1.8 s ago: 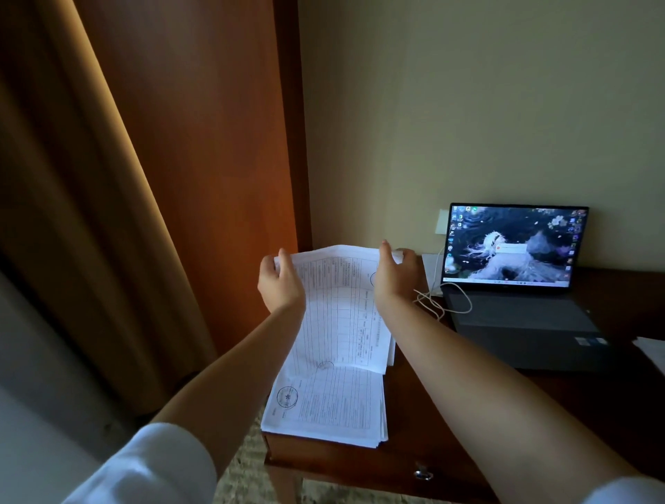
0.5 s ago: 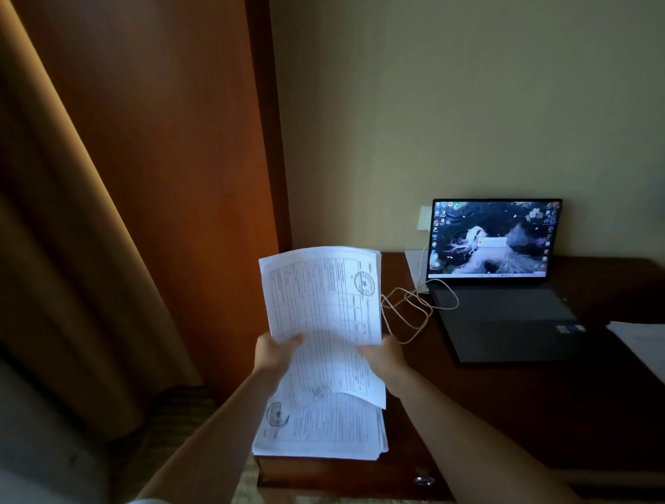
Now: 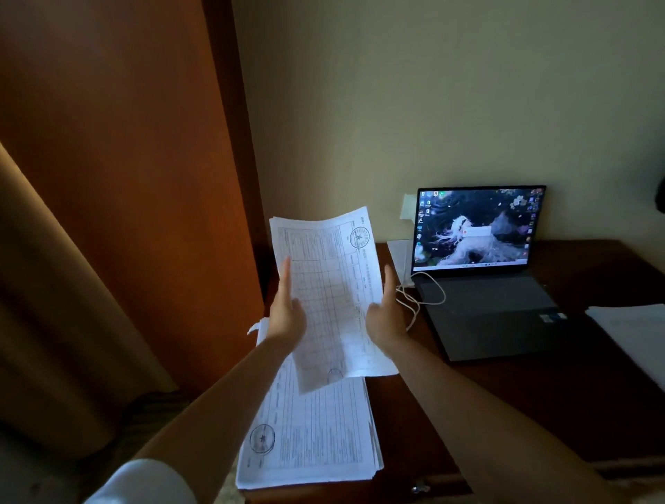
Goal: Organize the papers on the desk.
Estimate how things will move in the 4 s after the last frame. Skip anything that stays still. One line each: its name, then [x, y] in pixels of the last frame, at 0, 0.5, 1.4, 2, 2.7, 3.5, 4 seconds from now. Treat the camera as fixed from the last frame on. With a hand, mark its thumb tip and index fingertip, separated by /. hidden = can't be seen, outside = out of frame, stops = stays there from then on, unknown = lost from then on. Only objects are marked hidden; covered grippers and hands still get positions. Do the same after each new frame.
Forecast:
thin sheaf of stamped forms: [331, 298] [340, 266] [348, 308] [346, 305] [346, 305] [364, 308] [344, 302]
blank white sheet: [400, 261] [400, 261] [400, 261] [401, 260] [390, 249] [320, 260] [347, 291]
left hand: [303, 286]/[295, 254] [344, 248]/[336, 250] [362, 263]/[369, 262] [398, 268]/[394, 266] [372, 250]/[373, 254] [328, 287]/[319, 291] [359, 311]/[365, 326]
right hand: [374, 307]/[385, 267] [366, 252]/[356, 258] [401, 265]/[395, 266] [410, 269]/[411, 260] [420, 275]/[417, 266] [387, 288]/[390, 295] [388, 312]/[385, 308]

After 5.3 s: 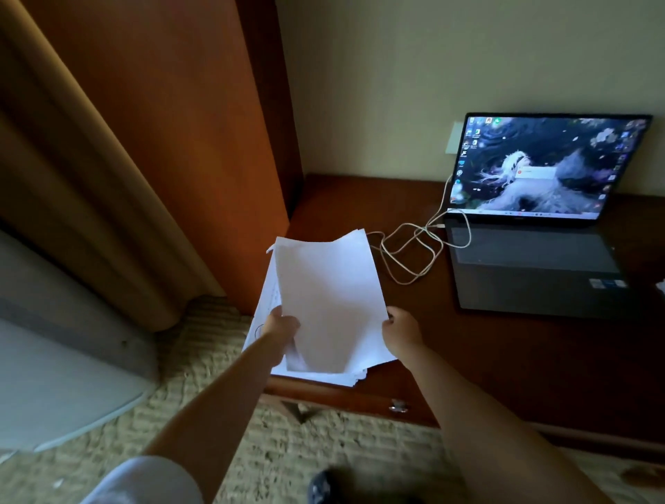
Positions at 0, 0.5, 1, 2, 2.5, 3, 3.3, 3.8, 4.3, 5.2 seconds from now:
thick paper stack with a torn corner: [312, 338] [312, 338] [315, 312] [318, 261] [314, 266] [319, 267] [318, 263] [318, 261] [324, 260] [508, 315]
blank white sheet: [329, 301] [306, 309] [299, 308] [295, 272] [287, 279] [290, 277] [290, 272] [294, 267] [299, 260] [573, 341]
left hand: [299, 323]/[297, 313] [260, 324]/[265, 320] [280, 315]/[266, 314] [279, 260]/[247, 236] [224, 207]/[239, 227] [245, 220]/[169, 184] [246, 213]/[240, 213] [279, 253]/[263, 237] [286, 258]/[270, 242] [511, 299]/[503, 288]
right hand: [389, 319]/[387, 304] [358, 336]/[358, 336] [328, 322]/[350, 317] [320, 244]/[356, 226] [362, 196]/[370, 206] [328, 264]/[338, 257] [327, 251]/[338, 248] [323, 246]/[333, 241] [328, 253]/[338, 243] [600, 324]/[605, 316]

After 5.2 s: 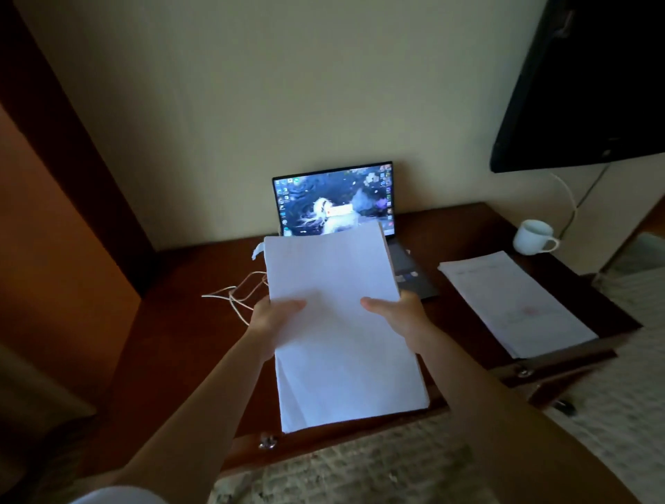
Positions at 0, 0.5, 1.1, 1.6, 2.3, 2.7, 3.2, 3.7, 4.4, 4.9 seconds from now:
thick paper stack with a torn corner: [341, 322] [449, 334] [478, 296] [508, 300] [501, 306] [500, 309] [495, 264] [506, 241] [485, 295] [484, 309]
blank white sheet: [341, 322] [449, 334] [478, 296] [508, 300] [501, 306] [500, 309] [495, 264] [506, 241] [485, 295] [484, 309]
left hand: [306, 307]/[304, 300] [425, 322]/[419, 307] [460, 287]/[449, 282] [490, 290]/[478, 284] [479, 290]/[476, 291] [492, 297]/[469, 295] [493, 264]/[475, 253] [504, 229]/[483, 217] [470, 275]/[461, 270] [431, 272]/[426, 262]
right hand: [362, 305]/[368, 298] [480, 308]/[484, 310] [526, 291]/[518, 283] [551, 289]/[545, 285] [547, 286]/[539, 291] [534, 288]/[532, 289] [528, 254]/[526, 248] [549, 224]/[550, 202] [517, 272]/[505, 261] [484, 264]/[473, 253]

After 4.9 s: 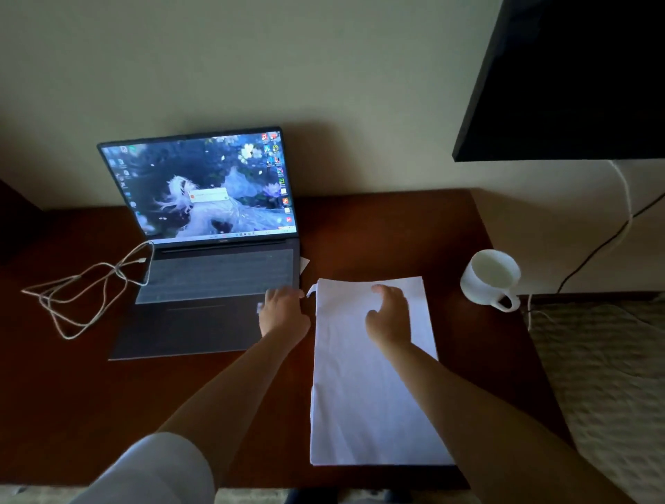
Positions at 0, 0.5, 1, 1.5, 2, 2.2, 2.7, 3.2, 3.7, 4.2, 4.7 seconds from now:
printed text sheet with a heading: [303, 264] [303, 264] [309, 253] [315, 242] [321, 231] [336, 211] [347, 227] [345, 237] [345, 296] [364, 323] [367, 343]
left hand: [296, 309]/[302, 290] [307, 294]/[300, 260] [310, 287]/[307, 259] [309, 286]/[301, 266] [295, 296]/[298, 269] [294, 298]/[301, 273] [297, 298]/[300, 274] [302, 291]/[285, 254] [291, 305]/[296, 299] [370, 374]/[375, 351] [296, 347]/[298, 341]
right hand: [377, 312]/[375, 288] [323, 272]/[319, 258] [307, 261]/[305, 262] [305, 264]/[306, 270] [367, 239]/[369, 244] [388, 241]/[388, 245] [388, 264]/[392, 258] [384, 287]/[381, 285] [402, 291]/[411, 292] [377, 316]/[371, 321] [420, 346]/[422, 331]

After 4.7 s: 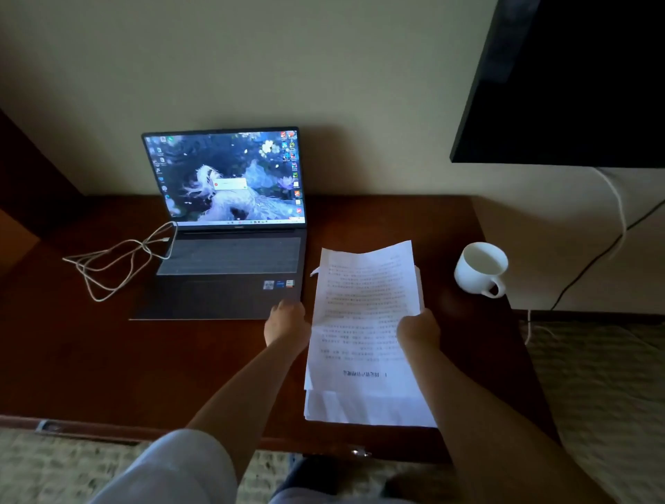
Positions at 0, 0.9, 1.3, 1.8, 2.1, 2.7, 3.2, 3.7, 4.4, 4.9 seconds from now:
thick paper stack with a torn corner: [369, 348] [369, 348] [369, 348] [369, 346] [369, 342] [364, 275] [360, 315] [357, 342] [364, 343] [364, 343]
printed text sheet with a heading: [366, 320] [359, 315] [369, 340] [369, 346] [369, 343] [364, 278] [360, 315] [357, 342] [340, 355] [361, 318]
left hand: [301, 319]/[303, 315] [301, 310]/[300, 301] [316, 316]/[318, 324] [343, 327]/[327, 330] [347, 331]/[336, 325] [340, 275]/[307, 257] [323, 286]/[313, 280] [322, 313]/[315, 301] [323, 291]/[329, 296] [320, 301]/[312, 281]
right hand: [414, 323]/[418, 313] [404, 321]/[412, 312] [423, 339]/[428, 344] [406, 334]/[420, 340] [392, 331]/[401, 321] [392, 256]/[402, 256] [390, 267]/[407, 265] [389, 318]/[399, 301] [394, 294]/[407, 254] [417, 327]/[423, 323]

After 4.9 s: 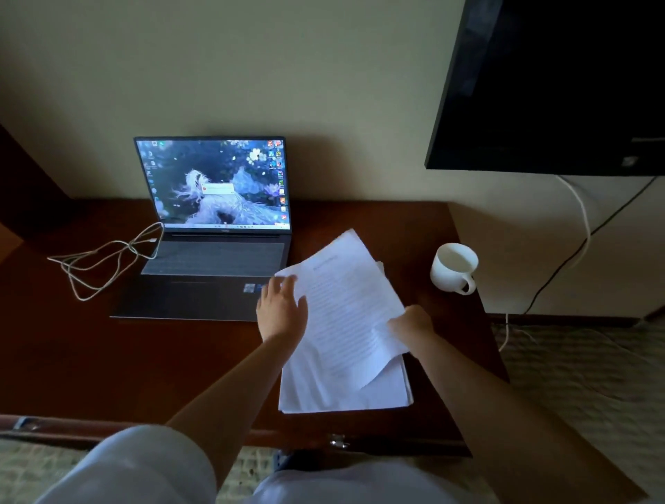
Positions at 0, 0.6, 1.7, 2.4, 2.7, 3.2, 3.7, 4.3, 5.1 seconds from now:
thick paper stack with a torn corner: [346, 338] [346, 338] [343, 315] [357, 265] [356, 269] [352, 270] [355, 271] [356, 267] [335, 260]
printed text sheet with a heading: [341, 314] [338, 336] [341, 316] [356, 268] [355, 273] [352, 274] [354, 275] [355, 269] [335, 263]
left hand: [301, 297]/[294, 279] [304, 332]/[293, 338] [313, 320]/[307, 308] [336, 270]/[301, 249] [331, 261]/[294, 241] [285, 219]/[288, 229] [285, 209]/[284, 209] [309, 202]/[279, 189] [307, 227]/[291, 224]
right hand: [394, 322]/[400, 319] [381, 366]/[392, 361] [377, 302]/[377, 292] [395, 267]/[416, 240] [391, 248]/[416, 232] [415, 202]/[423, 205] [410, 196]/[418, 205] [404, 198]/[432, 184] [363, 246]/[370, 244]

